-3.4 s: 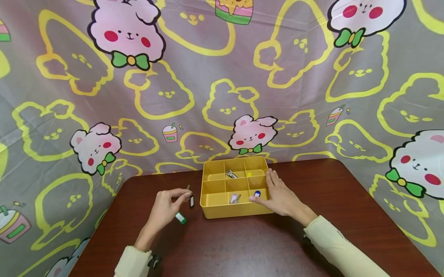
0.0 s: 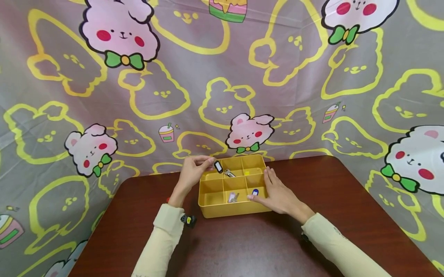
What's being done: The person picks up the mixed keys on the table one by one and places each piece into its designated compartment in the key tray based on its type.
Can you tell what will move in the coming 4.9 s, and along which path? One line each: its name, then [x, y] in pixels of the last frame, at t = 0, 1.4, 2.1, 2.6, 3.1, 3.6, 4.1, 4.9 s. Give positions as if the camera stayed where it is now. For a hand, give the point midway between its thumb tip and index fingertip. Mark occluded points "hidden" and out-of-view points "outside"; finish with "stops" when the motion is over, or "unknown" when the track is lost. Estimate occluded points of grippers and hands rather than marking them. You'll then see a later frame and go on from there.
key with black tag: [218, 165] [226, 160] [228, 159] [231, 159] [231, 158] [231, 160] [233, 160] [240, 173]
left hand: [214, 159] [221, 152] [224, 152] [228, 152] stops

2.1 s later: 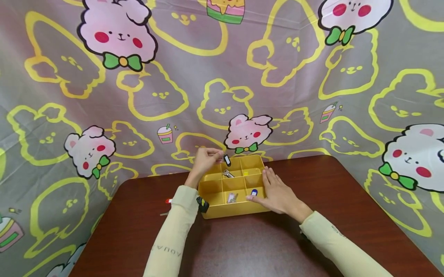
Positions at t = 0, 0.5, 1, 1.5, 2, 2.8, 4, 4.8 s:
key with black tag: [227, 159] [230, 159] [230, 158] [230, 160] [231, 160] [238, 173] stops
left hand: [223, 153] [227, 153] [227, 152] [226, 153] [228, 154] [227, 155] [223, 159] [220, 165]

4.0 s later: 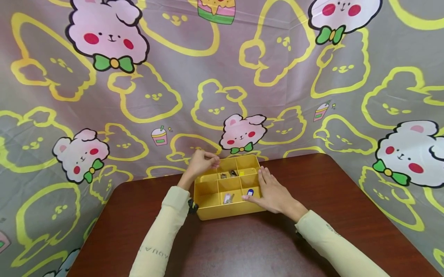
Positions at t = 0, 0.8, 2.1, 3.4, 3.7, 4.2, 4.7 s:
left hand: [218, 159] [214, 165] [194, 187] [175, 207] [172, 211] [170, 216] [170, 217]

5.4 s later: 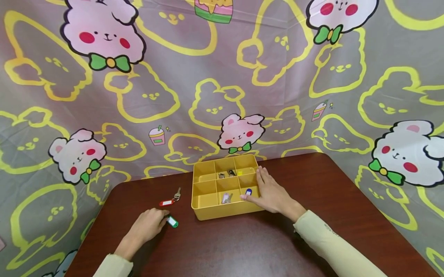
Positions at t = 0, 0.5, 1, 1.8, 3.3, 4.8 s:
key with green tag: [171, 222] [169, 223] [167, 225] [169, 223] [170, 212] [176, 201]
left hand: [166, 220] [164, 222] [162, 222] [163, 221] [166, 208] [173, 197]

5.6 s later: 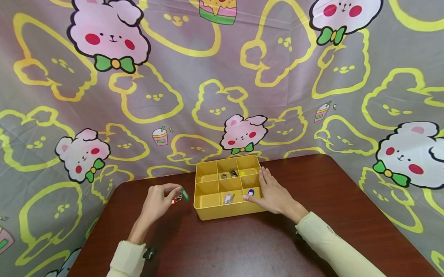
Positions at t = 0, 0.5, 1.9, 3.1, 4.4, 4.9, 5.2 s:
key with green tag: [185, 194] [186, 189] [196, 177] [201, 169] [206, 160] stops
left hand: [180, 189] [182, 185] [192, 172] [197, 162] [203, 154] stops

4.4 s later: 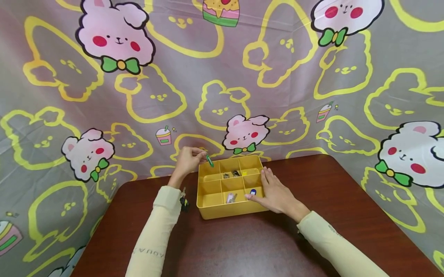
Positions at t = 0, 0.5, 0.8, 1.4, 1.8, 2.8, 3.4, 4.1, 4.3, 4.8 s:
key with green tag: [209, 159] [211, 158] [211, 159] [211, 162] [211, 163] [209, 168] [212, 179] stops
left hand: [205, 153] [206, 152] [206, 152] [207, 155] [206, 158] [205, 163] [204, 162] [208, 163] [208, 165] [200, 175]

